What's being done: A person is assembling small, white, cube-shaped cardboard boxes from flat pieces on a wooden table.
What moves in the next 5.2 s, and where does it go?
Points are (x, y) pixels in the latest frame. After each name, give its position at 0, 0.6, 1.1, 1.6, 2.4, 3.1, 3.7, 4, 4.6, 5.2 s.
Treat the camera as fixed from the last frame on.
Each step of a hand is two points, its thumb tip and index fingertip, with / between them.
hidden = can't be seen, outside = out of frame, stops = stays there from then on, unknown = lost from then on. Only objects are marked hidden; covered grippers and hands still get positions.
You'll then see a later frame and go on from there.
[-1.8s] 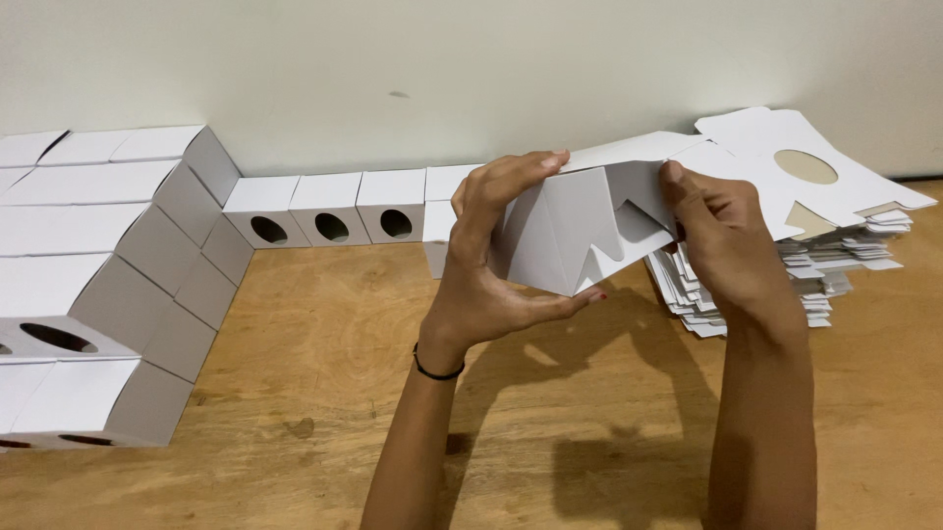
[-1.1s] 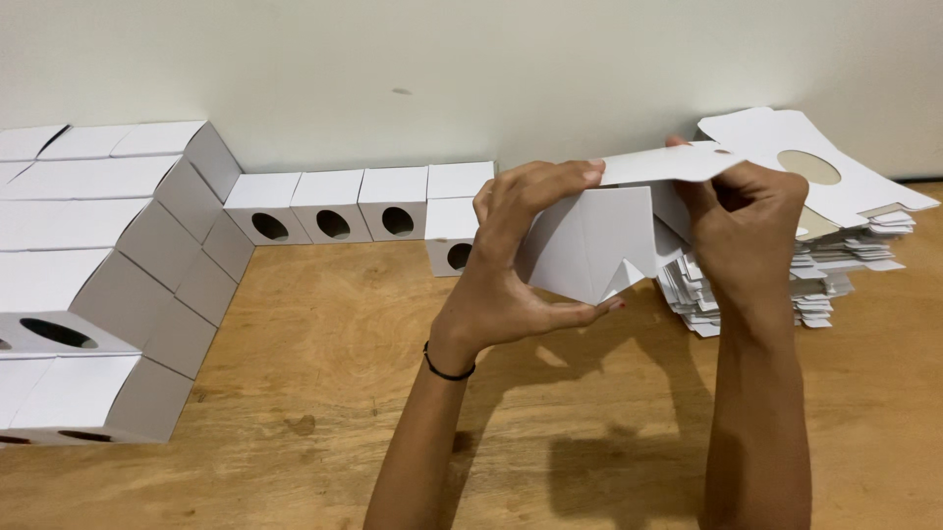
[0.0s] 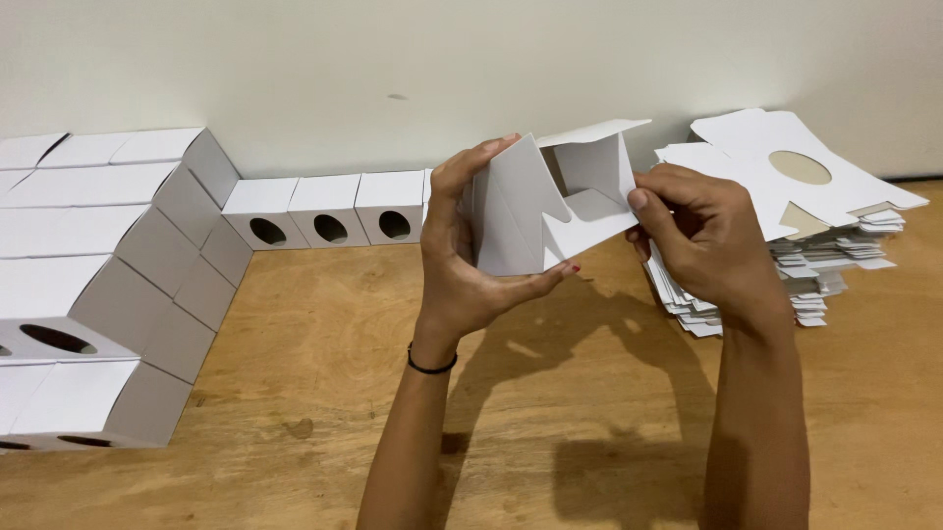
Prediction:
white cardboard box with oval window: (557, 203) (601, 206) (591, 217) (583, 217) (567, 216) (600, 188) (566, 212) (554, 227) (581, 204) (576, 249)
left hand: (579, 274)/(494, 157) (522, 280)/(524, 154) (531, 232)/(523, 183) (531, 226)/(523, 180) (531, 198)/(549, 213) (535, 204)/(497, 255) (510, 189)/(492, 240) (485, 187)/(506, 159) (524, 224)/(515, 144) (541, 266)/(517, 189)
right hand: (634, 200)/(614, 218) (623, 286)/(657, 134) (610, 283)/(638, 152) (592, 280)/(602, 171) (564, 273)/(577, 175) (593, 239)/(626, 141) (551, 272)/(577, 175) (558, 268)/(553, 193) (567, 260)/(658, 145) (598, 293)/(608, 203)

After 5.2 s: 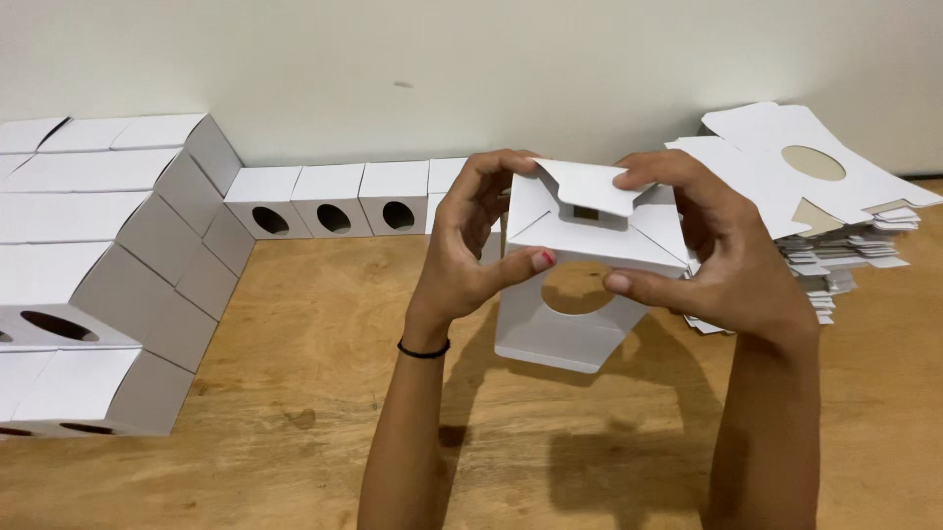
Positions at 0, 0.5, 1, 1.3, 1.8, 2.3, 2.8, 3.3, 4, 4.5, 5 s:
white cardboard box with oval window: (589, 243) (594, 141) (557, 188) (557, 191) (560, 203) (579, 204) (572, 198) (572, 172) (539, 159) (520, 152) (565, 150)
left hand: (554, 260)/(530, 181) (544, 191)/(562, 178) (537, 190)/(536, 236) (550, 196)/(523, 245) (528, 186)/(531, 238) (565, 206)/(560, 197) (580, 231)/(580, 205) (618, 228)/(589, 218) (598, 207)/(579, 188) (540, 195)/(540, 178) (595, 235)/(593, 197)
right hand: (610, 288)/(623, 196) (570, 201)/(625, 151) (599, 215)/(609, 151) (596, 230)/(634, 226) (579, 239)/(589, 202) (592, 223)/(648, 117) (614, 186)/(612, 132) (652, 165)/(633, 120) (625, 193)/(568, 174) (610, 230)/(603, 124) (624, 205)/(644, 106)

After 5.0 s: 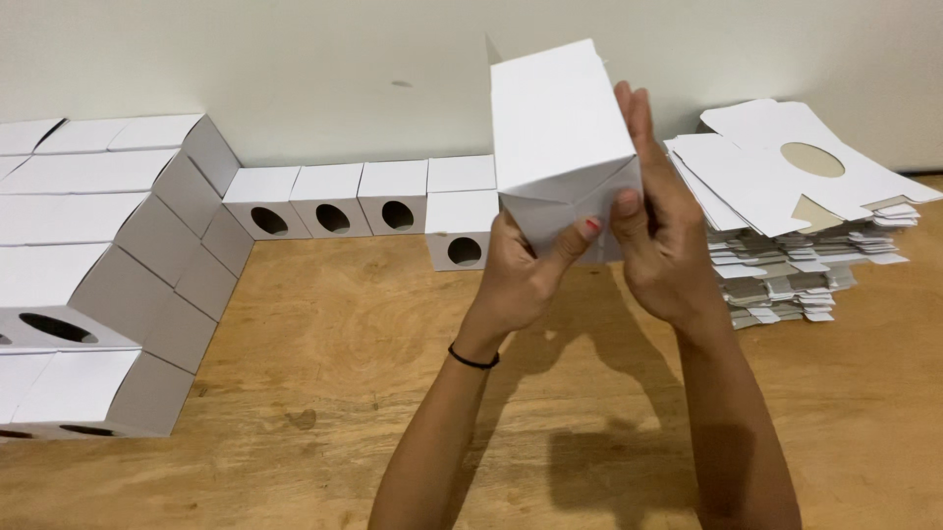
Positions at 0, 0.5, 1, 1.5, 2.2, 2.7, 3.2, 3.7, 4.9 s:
white cardboard box with oval window: (564, 147) (583, 171) (597, 177) (586, 159) (593, 184) (598, 186) (582, 184) (581, 179) (569, 175)
left hand: (595, 232)/(593, 195) (612, 235)/(610, 216) (611, 225)/(612, 204) (606, 219)/(590, 210) (600, 228)/(601, 205) (614, 232)/(618, 214) (620, 221)/(611, 210) (612, 221)/(607, 216) (584, 244)/(511, 127)
right hand: (624, 202)/(644, 102) (651, 183)/(614, 142) (642, 190)/(657, 98) (648, 181)/(698, 107) (662, 202)/(639, 181) (668, 184)/(647, 179) (649, 182)/(620, 169) (637, 183)/(618, 159) (550, 264)/(631, 163)

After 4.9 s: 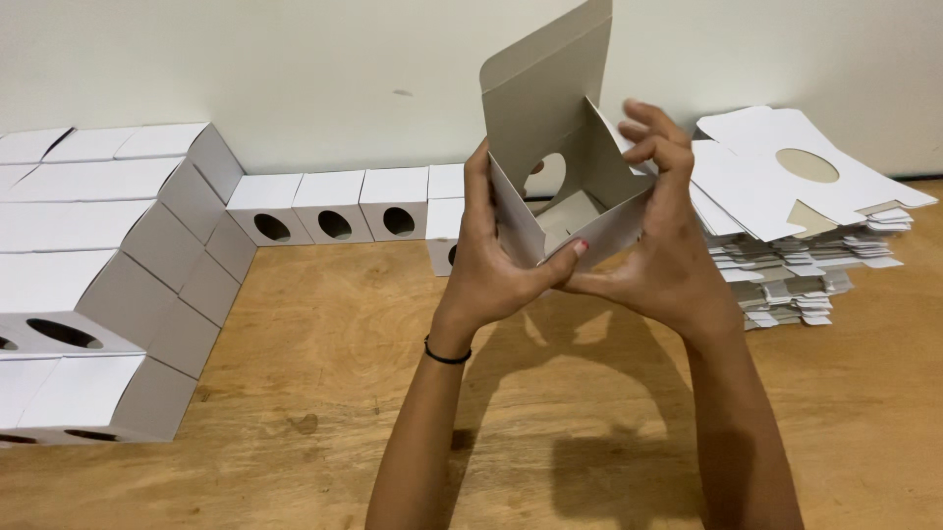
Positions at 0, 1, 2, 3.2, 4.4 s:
white cardboard box with oval window: (567, 184) (562, 251) (549, 250) (656, 238) (748, 264)
left hand: (582, 251)/(510, 138) (522, 249)/(498, 145) (466, 217)/(480, 155) (546, 257)/(573, 192) (681, 340)/(665, 289)
right hand: (549, 270)/(627, 173) (655, 248)/(626, 268) (641, 258)/(607, 248) (764, 219)/(669, 134) (769, 254)/(708, 136)

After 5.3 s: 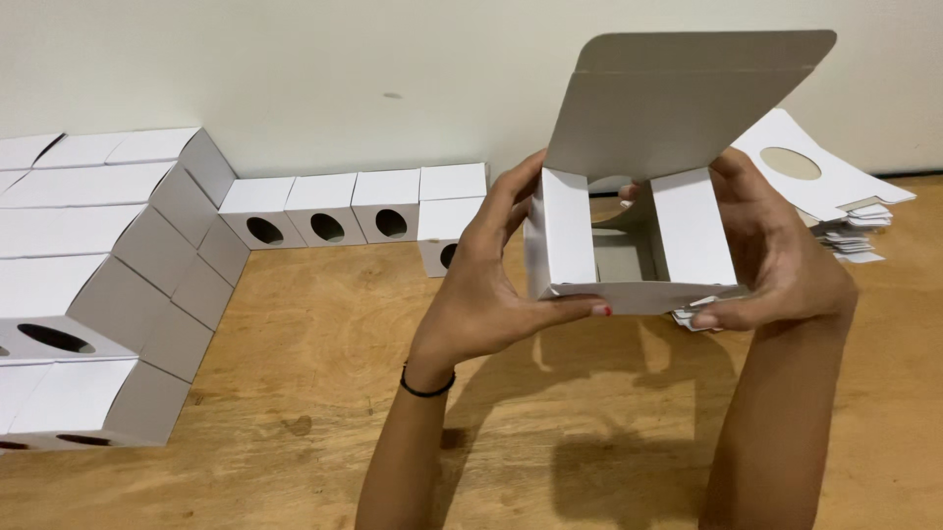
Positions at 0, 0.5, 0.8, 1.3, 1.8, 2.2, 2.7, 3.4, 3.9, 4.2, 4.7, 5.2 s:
white cardboard box with oval window: (634, 228) (609, 250) (572, 253) (590, 234) (565, 225) (561, 224) (557, 232) (556, 241) (542, 252) (534, 251) (564, 220) (562, 226)
left hand: (608, 318)/(550, 157) (558, 349)/(531, 210) (526, 215)/(538, 198) (569, 251)/(565, 220) (574, 254)/(565, 259) (549, 247)/(547, 256) (512, 223)/(536, 224) (477, 192)/(507, 202) (481, 182)/(499, 209) (484, 182)/(496, 211) (551, 235)/(544, 174) (552, 227)/(552, 218)
right hand: (699, 333)/(668, 165) (658, 317)/(655, 219) (613, 331)/(616, 232) (611, 233)/(616, 211) (588, 247)/(602, 253) (589, 239)/(598, 243) (624, 218)/(625, 219) (651, 211)/(587, 149) (551, 319)/(539, 221) (539, 323)/(522, 280) (587, 239)/(578, 203) (568, 229)/(573, 214)

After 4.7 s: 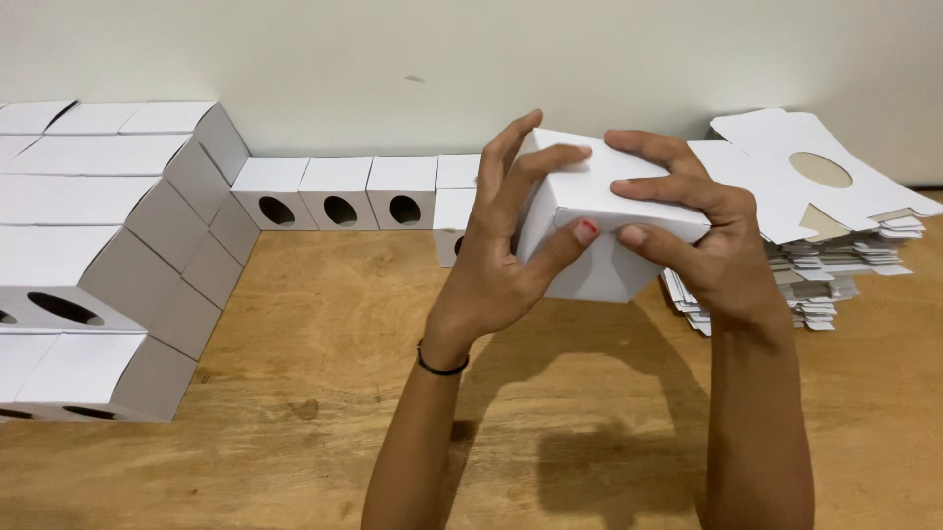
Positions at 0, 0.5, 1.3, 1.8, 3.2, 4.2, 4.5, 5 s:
white cardboard box with oval window: (604, 216) (601, 223) (606, 223) (600, 245) (589, 221) (586, 217) (600, 193) (545, 231)
left hand: (592, 232)/(588, 168) (592, 223)/(592, 214) (575, 249)/(543, 136) (582, 255)/(573, 150) (522, 195)/(531, 164) (519, 191)/(564, 174) (532, 205)/(516, 182) (490, 222)/(484, 209)
right hand: (624, 237)/(617, 200) (605, 226)/(612, 211) (684, 191)/(676, 194) (657, 221)/(649, 197) (672, 215)/(653, 168) (580, 252)/(648, 148) (563, 234)/(629, 167) (546, 257)/(596, 225)

